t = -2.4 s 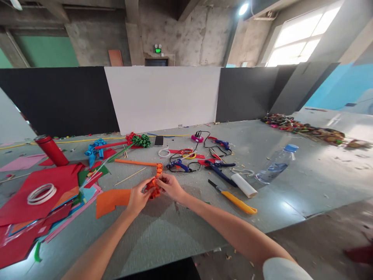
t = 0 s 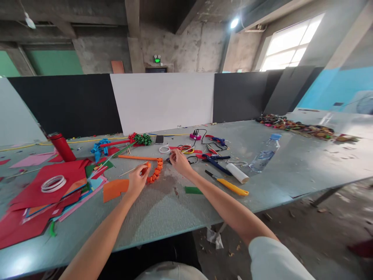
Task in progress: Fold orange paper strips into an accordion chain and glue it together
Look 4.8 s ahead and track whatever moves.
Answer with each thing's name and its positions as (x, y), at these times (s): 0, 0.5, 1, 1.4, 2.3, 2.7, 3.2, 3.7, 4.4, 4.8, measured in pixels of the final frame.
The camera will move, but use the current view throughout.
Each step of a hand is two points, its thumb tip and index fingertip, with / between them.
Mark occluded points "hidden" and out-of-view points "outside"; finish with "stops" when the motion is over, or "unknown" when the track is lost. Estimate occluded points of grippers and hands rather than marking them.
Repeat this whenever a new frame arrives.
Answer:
blue hot glue gun: (173, 158) (175, 158) (179, 147) (168, 152) (162, 157) (162, 156) (163, 156) (178, 148) (177, 156) (180, 157)
right hand: (171, 157)/(170, 153) (176, 160)/(180, 159) (177, 154)/(181, 153) (166, 159)/(170, 156) (165, 163)/(165, 158) (165, 163)/(165, 158) (166, 162)/(166, 159) (177, 154)/(180, 153) (172, 158)/(174, 155) (157, 166)/(155, 165)

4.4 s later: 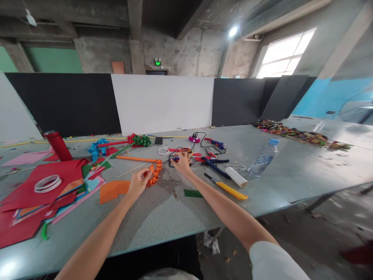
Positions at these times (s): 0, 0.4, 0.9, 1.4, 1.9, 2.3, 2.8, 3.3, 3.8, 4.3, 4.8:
right hand: (171, 160)/(173, 157) (157, 168)/(154, 167) (159, 166)/(158, 167) (160, 166)/(160, 167) (158, 167)/(157, 166) (157, 169)/(154, 168) (156, 171)/(153, 169) (155, 173)/(152, 171) (155, 174)/(152, 173) (156, 176)/(151, 176) (155, 179)/(151, 177)

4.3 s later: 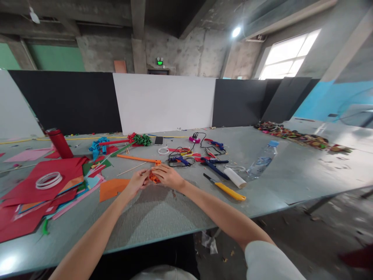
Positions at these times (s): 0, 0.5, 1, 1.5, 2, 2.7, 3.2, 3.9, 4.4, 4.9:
orange paper strip: (121, 185) (121, 185) (121, 185) (121, 185) (121, 185) (121, 185) (121, 185) (126, 185) (134, 179) (145, 171)
left hand: (153, 170)/(152, 176) (152, 170)/(149, 178) (152, 170)/(148, 178) (152, 170)/(148, 177) (145, 167)/(140, 174) (143, 165)/(138, 173) (142, 166)/(140, 172) (132, 174)/(130, 171) unknown
right hand: (155, 176)/(150, 175) (154, 178)/(151, 176) (155, 178)/(151, 178) (154, 178)/(150, 175) (156, 180)/(156, 182) (154, 184)/(155, 186) (151, 184)/(155, 183) (158, 184)/(159, 187) (157, 186)/(158, 189) (149, 176)/(150, 171)

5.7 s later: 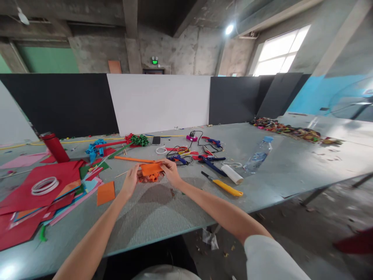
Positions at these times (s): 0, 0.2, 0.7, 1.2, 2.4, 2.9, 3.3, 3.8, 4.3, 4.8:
left hand: (140, 164)/(148, 166) (145, 166)/(151, 168) (150, 171)/(148, 166) (151, 171)/(150, 169) (151, 173)/(151, 174) (150, 170)/(152, 172) (152, 173)/(154, 174) (148, 169)/(149, 172) (144, 167)/(146, 169) (144, 167)/(143, 170)
right hand: (159, 165)/(156, 164) (159, 166)/(155, 166) (159, 161)/(155, 169) (154, 166)/(154, 173) (156, 163)/(159, 172) (157, 163)/(160, 171) (154, 167)/(155, 171) (157, 164)/(157, 168) (156, 164)/(156, 170) (165, 154)/(162, 161)

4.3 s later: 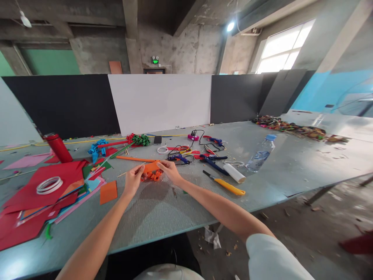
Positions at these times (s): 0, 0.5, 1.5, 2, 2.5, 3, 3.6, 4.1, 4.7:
blue hot glue gun: (179, 157) (179, 157) (179, 149) (167, 150) (159, 158) (158, 159) (161, 156) stops
orange paper strip: (151, 166) (150, 164) (149, 164) (151, 165) (152, 167) (152, 167) (150, 165) (145, 164) (145, 160)
right hand: (158, 163)/(157, 169) (166, 154)/(164, 160) (179, 156)/(182, 151) (167, 156)/(172, 157) (163, 166)/(163, 164) (164, 165)/(162, 161) (165, 163)/(165, 160) (168, 160)/(168, 159) (169, 162)/(168, 160)

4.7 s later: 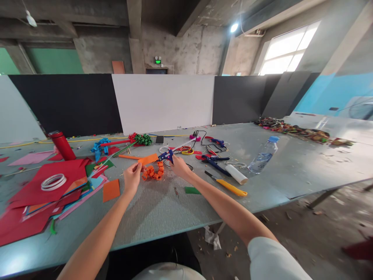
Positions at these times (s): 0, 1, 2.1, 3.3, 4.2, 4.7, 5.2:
blue hot glue gun: (166, 156) (168, 153) (162, 159) (162, 159) (166, 155) (168, 153) (177, 150)
right hand: (171, 162)/(170, 160) (165, 160)/(170, 158) (161, 166)/(163, 162) (165, 166)/(165, 164) (170, 161)/(169, 161) (173, 160)/(172, 158) (179, 158)/(180, 156)

